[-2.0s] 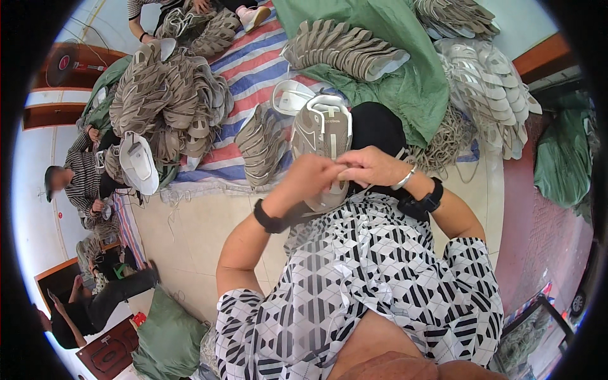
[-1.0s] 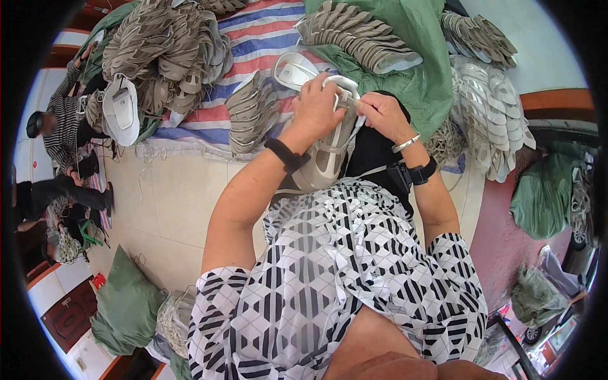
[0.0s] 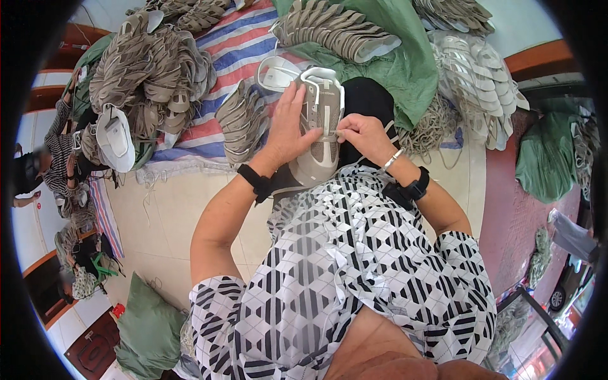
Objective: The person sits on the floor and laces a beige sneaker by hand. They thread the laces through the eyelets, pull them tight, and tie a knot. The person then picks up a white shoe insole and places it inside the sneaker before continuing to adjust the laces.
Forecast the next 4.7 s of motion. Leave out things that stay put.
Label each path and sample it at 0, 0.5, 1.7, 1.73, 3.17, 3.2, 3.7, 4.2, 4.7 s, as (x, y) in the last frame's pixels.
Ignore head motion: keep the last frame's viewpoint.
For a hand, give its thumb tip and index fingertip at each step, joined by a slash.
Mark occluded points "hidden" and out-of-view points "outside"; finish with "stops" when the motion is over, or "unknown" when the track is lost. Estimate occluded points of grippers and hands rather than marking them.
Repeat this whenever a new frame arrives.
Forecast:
beige sneaker upper: (318, 128) (320, 128) (322, 94) (317, 101) (327, 127) (327, 127) (306, 124) stops
beige shoelace: (333, 136) (334, 137) (273, 170) (349, 129) (324, 97) (329, 98) (313, 130) (310, 132) (323, 135)
left hand: (318, 130)/(302, 86) (317, 131)/(304, 89) (301, 141)/(302, 135) (303, 139)/(303, 133) (186, 109)/(200, 101) (160, 106)/(176, 94) (60, 241)/(60, 247) (81, 196)/(80, 191) (325, 126)/(328, 122)
right hand: (342, 132)/(341, 131) (336, 132)/(338, 132) (369, 205)/(353, 216) (404, 243)/(374, 244) (474, 104)/(467, 95) (501, 108)/(495, 94) (537, 226)/(545, 215) (495, 170)/(496, 160) (342, 139)/(342, 140)

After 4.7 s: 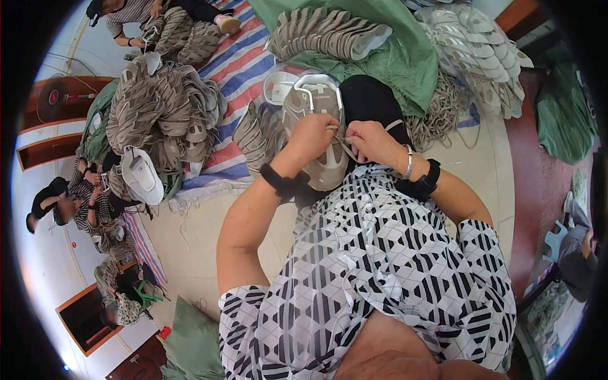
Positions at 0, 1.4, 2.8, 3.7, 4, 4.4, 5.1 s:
beige sneaker upper: (318, 133) (299, 122) (297, 135) (330, 131) (322, 133) (328, 132) (321, 132)
beige shoelace: (340, 139) (304, 140) (300, 146) (354, 134) (345, 139) (352, 138) (345, 141)
left hand: (331, 131)/(333, 126) (326, 124)/(326, 136) (330, 124)/(323, 130) (311, 114)/(313, 117) (318, 150)/(318, 149) (301, 139)/(306, 137) (318, 143)/(316, 152)
right hand: (350, 140)/(350, 142) (336, 134)/(340, 127) (341, 139)/(349, 134) (526, 94)/(523, 93) (400, 74)/(395, 81) (399, 156)/(407, 164) (326, 125)/(329, 136)

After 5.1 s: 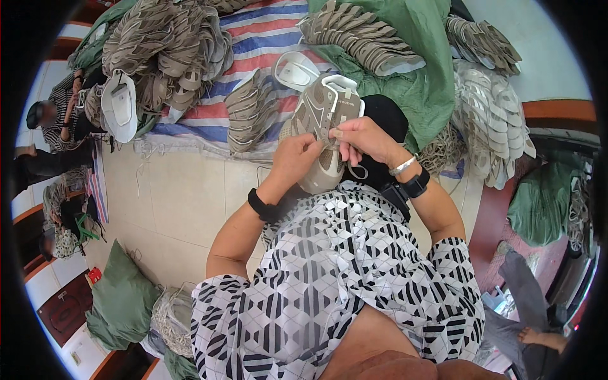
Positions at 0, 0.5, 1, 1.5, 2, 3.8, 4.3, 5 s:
beige sneaker upper: (321, 131) (320, 131) (321, 131) (325, 131) (327, 135) (325, 143) (325, 133) (327, 132)
beige shoelace: (333, 144) (332, 142) (338, 152) (340, 150) (342, 141) (417, 117) (344, 139) (351, 142)
left hand: (319, 145)/(313, 151) (319, 146)/(313, 148) (323, 136)/(326, 124) (322, 144)/(324, 130) (350, 99)/(353, 100) (387, 128)/(381, 142) (319, 136)/(316, 126) (326, 145)/(321, 141)
right hand: (335, 131)/(333, 142) (334, 129)/(330, 138) (335, 143)/(336, 141) (330, 133)/(334, 135) (363, 80)/(359, 84) unknown

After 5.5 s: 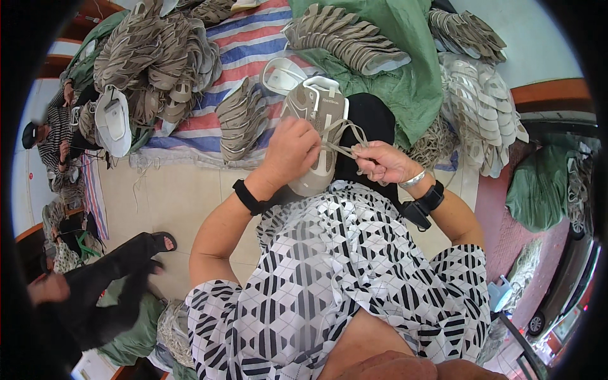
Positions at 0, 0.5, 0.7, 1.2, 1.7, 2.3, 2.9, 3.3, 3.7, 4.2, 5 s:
beige shoelace: (340, 144) (347, 129) (334, 100) (331, 103) (343, 140) (361, 140) (303, 140) (304, 138) (311, 142) stops
left hand: (317, 147)/(317, 141) (327, 158)/(326, 147) (326, 156)/(320, 137) (319, 160)/(308, 135) (331, 141)/(330, 136) (335, 129)/(331, 132) (116, 80)/(116, 87) (113, 151)/(112, 144) (295, 118)/(295, 107) (289, 129)/(288, 140) (300, 137)/(299, 143)
right hand: (355, 149)/(356, 157) (370, 101)/(380, 117) (345, 45)/(356, 60) (345, 23)/(358, 39) (400, 128)/(417, 118) (470, 156)/(471, 162) (476, 180)/(476, 176) (447, 165)/(447, 158) (353, 137)/(350, 135) (344, 141)/(344, 138) (344, 144)/(343, 139)

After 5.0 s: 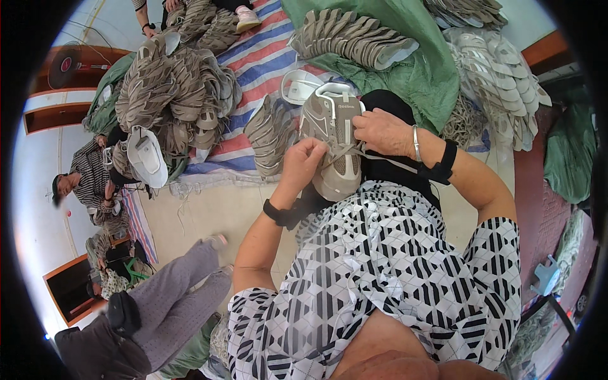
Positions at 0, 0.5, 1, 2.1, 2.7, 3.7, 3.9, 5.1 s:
beige sneaker upper: (333, 141) (336, 138) (332, 139) (323, 141) (320, 132) (335, 141) stops
beige shoelace: (342, 150) (346, 147) (341, 146) (329, 153) (313, 140) (344, 137) (344, 141) (347, 137)
left hand: (323, 146)/(323, 152) (331, 137)/(325, 139) (325, 138)/(331, 127) (351, 143)/(345, 134) (339, 126)/(333, 127) (130, 166)/(131, 160) (199, 129)/(200, 127) (333, 131)/(325, 128)
right hand: (366, 145)/(365, 141) (368, 142)/(368, 140) (365, 143)/(364, 139) (361, 146)/(363, 146) (348, 143)/(352, 138) (532, 113)/(528, 106) (464, 90)/(453, 89) (441, 98)/(431, 103)

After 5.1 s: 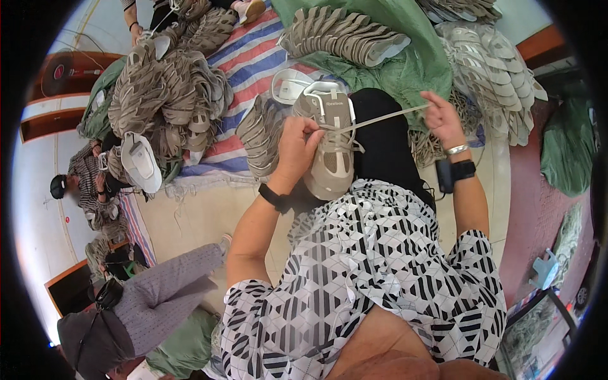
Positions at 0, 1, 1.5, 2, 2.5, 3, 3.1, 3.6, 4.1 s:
beige shoelace: (338, 135) (326, 142) stops
left hand: (321, 132)/(313, 129) (307, 130)/(306, 128) (277, 113)/(274, 109) (273, 117)/(272, 114) (274, 119)/(273, 116) (278, 125)/(278, 123) (278, 125)/(278, 122) (270, 117)/(269, 113) (222, 127)/(223, 124)
right hand: (432, 95)/(422, 100) (347, 150)/(347, 147) (367, 139)/(365, 134) (350, 149)/(348, 141) (364, 129)/(360, 123) (360, 125)/(356, 120) (362, 127)/(357, 123) (358, 137)/(353, 138) (350, 134)/(350, 128)

